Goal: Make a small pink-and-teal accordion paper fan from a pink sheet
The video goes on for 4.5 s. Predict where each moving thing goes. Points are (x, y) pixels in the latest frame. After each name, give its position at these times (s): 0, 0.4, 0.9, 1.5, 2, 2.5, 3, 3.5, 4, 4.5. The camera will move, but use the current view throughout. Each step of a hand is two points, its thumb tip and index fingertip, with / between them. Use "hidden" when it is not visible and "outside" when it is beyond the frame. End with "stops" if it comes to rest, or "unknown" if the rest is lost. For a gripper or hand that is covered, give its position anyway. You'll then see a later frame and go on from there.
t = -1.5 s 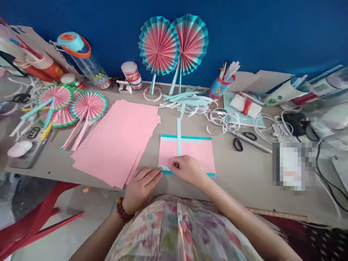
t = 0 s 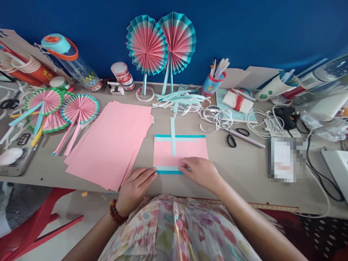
long light blue paper strip: (176, 168) (176, 168) (176, 169) (181, 168) (183, 168) (183, 168) (180, 168) (180, 169) (183, 171) (183, 171)
left hand: (148, 180)/(157, 174) (147, 180)/(157, 174) (150, 180)/(158, 173) (171, 182)/(180, 175) (172, 182)/(181, 175) (173, 182)/(183, 175) (166, 181)/(176, 175) (164, 179)/(171, 175) (166, 175)/(170, 174) (169, 131)/(168, 132)
right hand: (183, 166)/(184, 169) (183, 166)/(185, 169) (183, 166)/(187, 168) (197, 165)/(197, 167) (201, 164)/(198, 164) (196, 182)/(191, 169) (202, 181)/(198, 167) (204, 182)/(200, 166) (222, 167)/(222, 152) (204, 161)/(200, 155)

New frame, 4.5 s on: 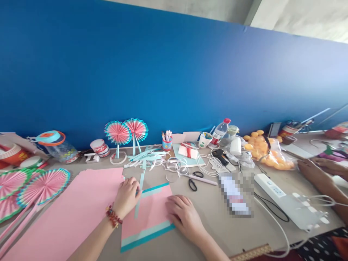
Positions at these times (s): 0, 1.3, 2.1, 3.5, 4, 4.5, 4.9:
light blue paper strip: (140, 194) (145, 175) (142, 183) stops
bunch of light blue paper strips: (147, 157) (147, 157) (148, 157) (153, 159) (148, 162) (151, 163) (146, 166)
left hand: (139, 189)/(138, 191) (147, 178)/(150, 176) (140, 168)/(142, 170) (141, 164)/(144, 163) (134, 157)/(139, 156) (142, 155)/(147, 150) (134, 158)/(135, 159)

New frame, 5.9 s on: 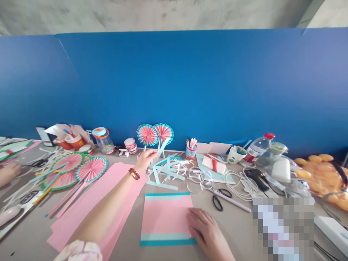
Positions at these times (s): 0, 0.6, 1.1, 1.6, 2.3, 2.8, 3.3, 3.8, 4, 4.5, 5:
pink sheet with teal borders: (169, 217) (169, 217) (169, 217) (169, 217) (164, 237) stops
light blue paper strip: (160, 150) (182, 200) (177, 205) (177, 233) (193, 221) (188, 214) stops
left hand: (159, 153)/(159, 155) (171, 205)/(172, 211) (170, 213)/(168, 212) (176, 232)/(176, 230) (172, 250)/(179, 229) (175, 222)/(177, 219) (175, 222)/(177, 217) (174, 221)/(178, 216) stops
right hand: (195, 226)/(187, 218) (180, 200)/(179, 203) (194, 206)/(191, 214) (187, 237)/(179, 236) (197, 219)/(199, 226) (191, 213)/(194, 218) stops

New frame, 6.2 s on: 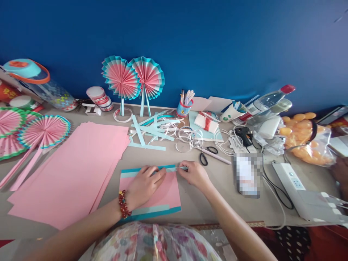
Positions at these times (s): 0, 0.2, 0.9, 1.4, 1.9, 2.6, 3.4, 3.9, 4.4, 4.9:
light blue paper strip: (175, 170) (175, 170) (175, 170) (177, 169) (178, 170) (180, 174) (174, 171) (164, 180) stops
left hand: (158, 179)/(166, 175) (157, 180)/(166, 175) (163, 180)/(167, 176) (167, 179)/(175, 176) (165, 180)/(176, 177) (173, 182)/(170, 177) (174, 171)/(171, 169) (168, 169)/(168, 173) stops
right hand: (179, 169)/(181, 174) (179, 169)/(181, 174) (179, 169)/(181, 174) (180, 170)/(180, 172) (186, 171)/(183, 173) (183, 168)/(180, 178) (170, 196)/(172, 188) (181, 181)/(177, 172) stops

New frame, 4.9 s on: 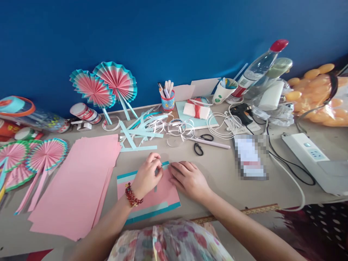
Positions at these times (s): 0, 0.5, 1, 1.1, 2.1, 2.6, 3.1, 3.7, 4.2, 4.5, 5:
light blue paper strip: (156, 179) (156, 178) (156, 179) (156, 179) (157, 164) (174, 162) (179, 162) (180, 163) (193, 168) (195, 172) (181, 190)
left hand: (160, 167)/(160, 171) (159, 166)/(159, 170) (159, 167)/(159, 170) (159, 167)/(159, 170) (157, 165)/(163, 160) (161, 170)/(169, 167) (162, 172)/(171, 167) (160, 173)/(171, 165) (160, 173)/(171, 166) (161, 173)/(171, 168) (165, 191)/(166, 191)
right hand: (172, 178)/(168, 168) (172, 178)/(169, 169) (172, 177)/(169, 168) (171, 177)/(169, 168) (173, 181)/(168, 159) (178, 160)/(177, 160) (184, 158)/(187, 162) (186, 162)/(187, 164) (196, 165)/(199, 170) (194, 169)/(196, 174) (182, 187)/(184, 191)

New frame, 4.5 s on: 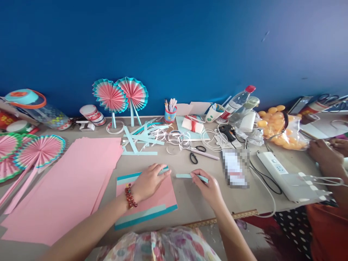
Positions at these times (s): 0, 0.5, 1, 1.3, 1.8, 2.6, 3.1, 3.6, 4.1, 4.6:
light blue paper strip: (191, 176) (180, 191) (181, 207) (181, 200) (179, 200) stops
left hand: (161, 177)/(171, 172) (166, 191)/(167, 192) (157, 215)/(163, 212) (159, 215)/(164, 209) (158, 216)/(165, 206) (158, 219)/(167, 206) (158, 217)/(167, 207) (159, 217)/(167, 207) (162, 215)/(166, 211) (165, 218)/(174, 211)
right hand: (192, 174)/(192, 179) (182, 188)/(182, 193) (184, 204)/(184, 207) (184, 197)/(184, 199) (181, 196)/(182, 199) (181, 196)/(182, 199) (182, 197)/(182, 199) stops

